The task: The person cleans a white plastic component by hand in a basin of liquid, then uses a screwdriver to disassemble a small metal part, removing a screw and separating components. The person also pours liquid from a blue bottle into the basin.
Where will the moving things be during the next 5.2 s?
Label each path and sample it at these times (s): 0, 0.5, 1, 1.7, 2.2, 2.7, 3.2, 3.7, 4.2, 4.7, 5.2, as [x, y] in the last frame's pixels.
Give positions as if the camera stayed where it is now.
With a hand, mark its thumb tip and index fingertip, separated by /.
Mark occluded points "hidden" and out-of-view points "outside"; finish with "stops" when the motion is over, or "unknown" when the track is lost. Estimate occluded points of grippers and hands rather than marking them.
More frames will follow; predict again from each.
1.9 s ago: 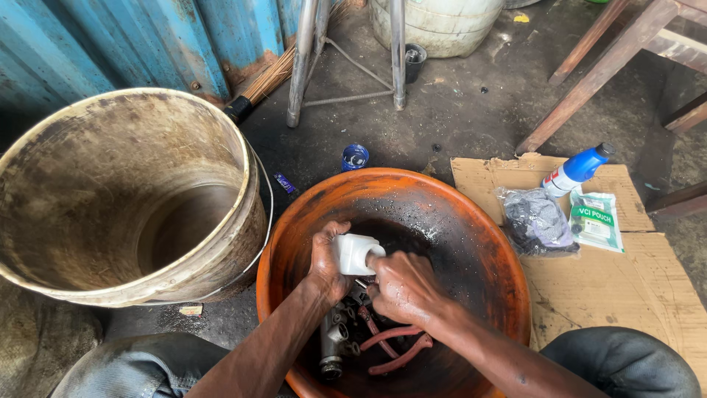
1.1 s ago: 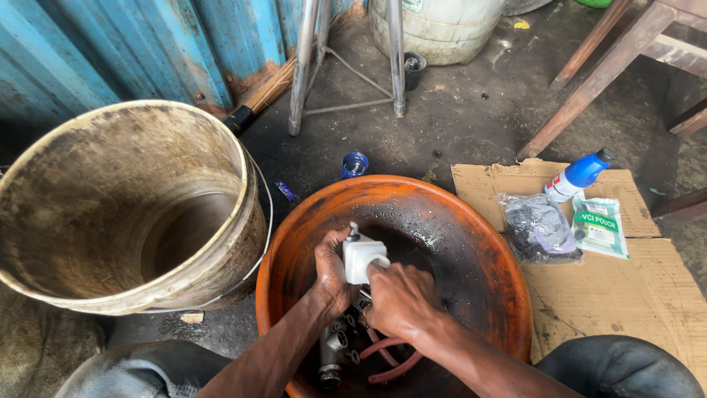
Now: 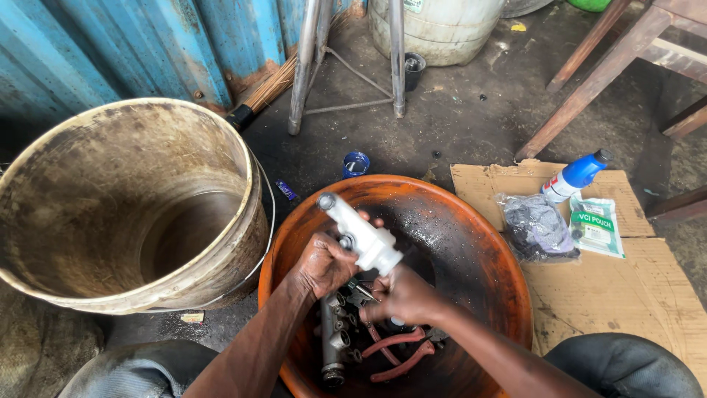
white plastic fluid reservoir: [362, 235] [362, 237] [359, 238] [362, 243] [362, 255] [361, 243] [337, 227] [352, 247] [355, 249] [368, 244] [385, 239]
left hand: [351, 259]/[367, 215] [366, 257]/[369, 221] [363, 252]/[367, 223] [351, 223]/[374, 234] [371, 236]/[373, 256] [362, 222]/[375, 228] [345, 210]/[339, 204] [335, 224]/[360, 232] [339, 234]/[370, 233] [353, 220]/[369, 229] [387, 233]/[383, 225]
right hand: [362, 312]/[365, 271] [368, 297]/[364, 279] [400, 292]/[396, 277] [370, 312]/[361, 265] [406, 296]/[392, 280] [367, 308]/[363, 279] [414, 257]/[407, 242] [382, 216]/[377, 223] [408, 263]/[370, 241] [378, 276]/[383, 255] [382, 255]/[385, 222]

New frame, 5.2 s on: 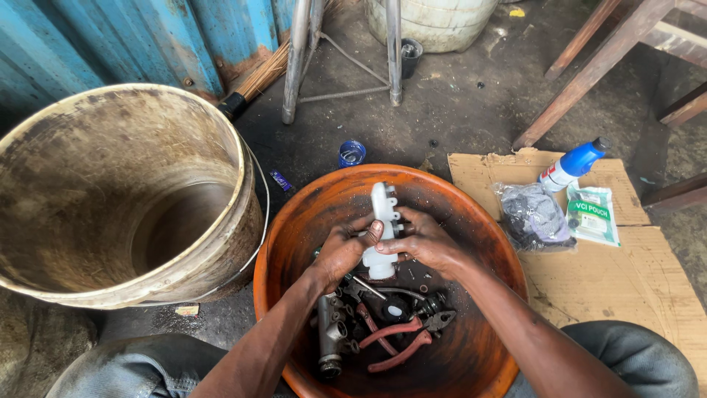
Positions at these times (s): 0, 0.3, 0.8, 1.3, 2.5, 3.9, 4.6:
white plastic fluid reservoir: [382, 232] [419, 217] [350, 246] [388, 239] [375, 246] [392, 239] [388, 237]
left hand: [384, 225]/[380, 218] [348, 206]/[350, 209] [333, 194]/[335, 197] [341, 205]/[342, 213] [348, 218]/[350, 220] [343, 218]/[341, 217] [347, 216]/[343, 213]
right hand: [379, 248]/[382, 214] [405, 221]/[419, 220] [358, 227]/[360, 239] [399, 218]/[390, 225] [380, 224]/[375, 232] [399, 218]/[391, 226] [394, 214]/[387, 224]

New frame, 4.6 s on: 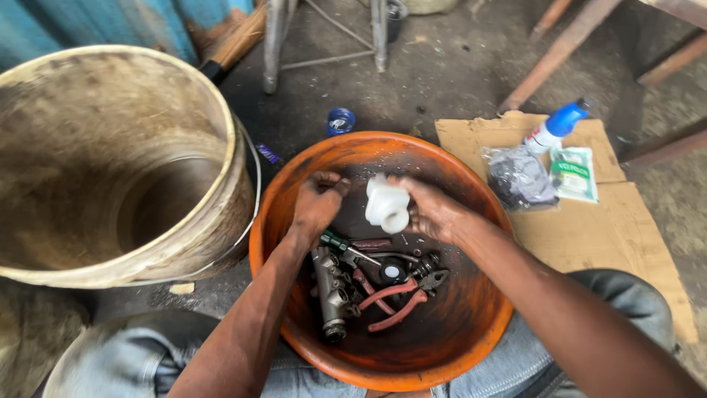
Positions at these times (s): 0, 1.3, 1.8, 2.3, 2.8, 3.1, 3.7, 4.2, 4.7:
white plastic fluid reservoir: [387, 203] [395, 193] [401, 158] [403, 145] [412, 133] [396, 177] [424, 140] [390, 191] [404, 160]
left hand: [346, 183]/[341, 181] [348, 188]/[345, 190] [349, 191]/[351, 197] [347, 188]/[349, 194] [347, 187]/[348, 192] [346, 188]/[347, 194] [345, 183]/[346, 189] stops
right hand: [393, 180]/[385, 192] [407, 173]/[398, 185] [402, 165]/[417, 143] [403, 165]/[422, 136] [411, 154]/[431, 121] [394, 187]/[409, 161] [421, 166]/[450, 139] [383, 201]/[403, 178] [403, 182]/[422, 160]

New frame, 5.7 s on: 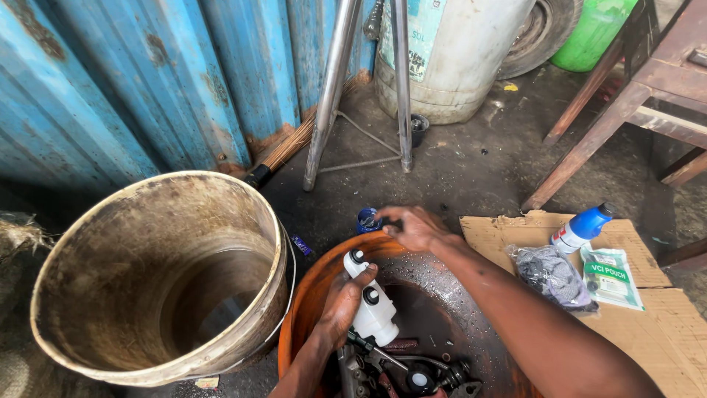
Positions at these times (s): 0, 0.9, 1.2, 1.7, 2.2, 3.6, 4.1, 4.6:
white plastic fluid reservoir: [371, 303] [392, 312] [390, 319] [394, 302] [395, 311] [382, 305] [374, 303] [370, 299]
dark blue open-top bottle: [369, 220] [441, 274] [452, 315] [450, 328] [465, 319] [457, 324] [423, 194] [397, 210]
left hand: [373, 269]/[373, 276] [399, 296]/[388, 266] [406, 287]/[382, 264] [408, 292]/[404, 270] [404, 286]/[403, 269] [372, 264]/[401, 288] [365, 267]/[388, 279] [358, 263]/[379, 271]
right hand: [383, 230]/[378, 218] [465, 251]/[444, 254] [452, 286]/[438, 280] [471, 308]/[433, 289] [456, 284]/[452, 281] [404, 298]/[442, 293] [430, 207]/[432, 200] [414, 217]/[412, 202]

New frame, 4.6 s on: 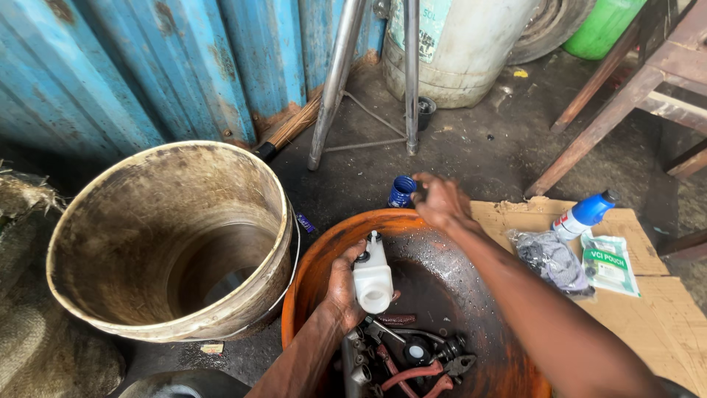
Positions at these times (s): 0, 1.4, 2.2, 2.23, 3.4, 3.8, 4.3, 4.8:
white plastic fluid reservoir: [372, 277] [379, 267] [384, 268] [384, 270] [381, 267] [395, 243] [414, 239] [400, 246]
left hand: [362, 242]/[382, 251] [365, 251]/[387, 260] [373, 249]/[390, 259] [373, 249]/[391, 259] [371, 246]/[389, 258] [394, 240]/[391, 237] [423, 262]/[416, 239] [409, 274]/[404, 243]
right hand: [418, 199]/[417, 185] [394, 356]/[381, 292] [428, 315]/[409, 295] [426, 311]/[412, 293] [432, 309]/[435, 292] [409, 287]/[393, 297] [383, 286]/[381, 289] [431, 289]/[417, 280]

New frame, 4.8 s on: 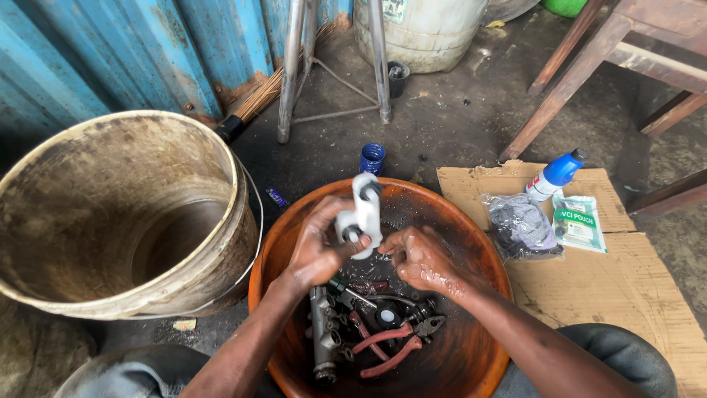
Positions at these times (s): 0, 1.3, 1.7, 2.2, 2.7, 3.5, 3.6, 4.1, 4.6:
white plastic fluid reservoir: [362, 217] [352, 222] [366, 224] [497, 188] [594, 245] [592, 244] [604, 242] [588, 264] [557, 306]
left hand: [371, 244]/[367, 213] [359, 252]/[353, 226] [360, 255]/[358, 223] [367, 239]/[356, 218] [355, 240]/[349, 239] [353, 253]/[353, 252] [353, 254]/[352, 252] [355, 256]/[354, 255] [355, 259]/[354, 255]
right hand: [399, 259]/[387, 251] [380, 256]/[375, 239] [371, 253]/[387, 214] [511, 172]/[516, 172] [598, 227]/[619, 246] [601, 227]/[621, 242] [613, 230]/[632, 243] [595, 233]/[615, 251] [544, 286]/[555, 281]

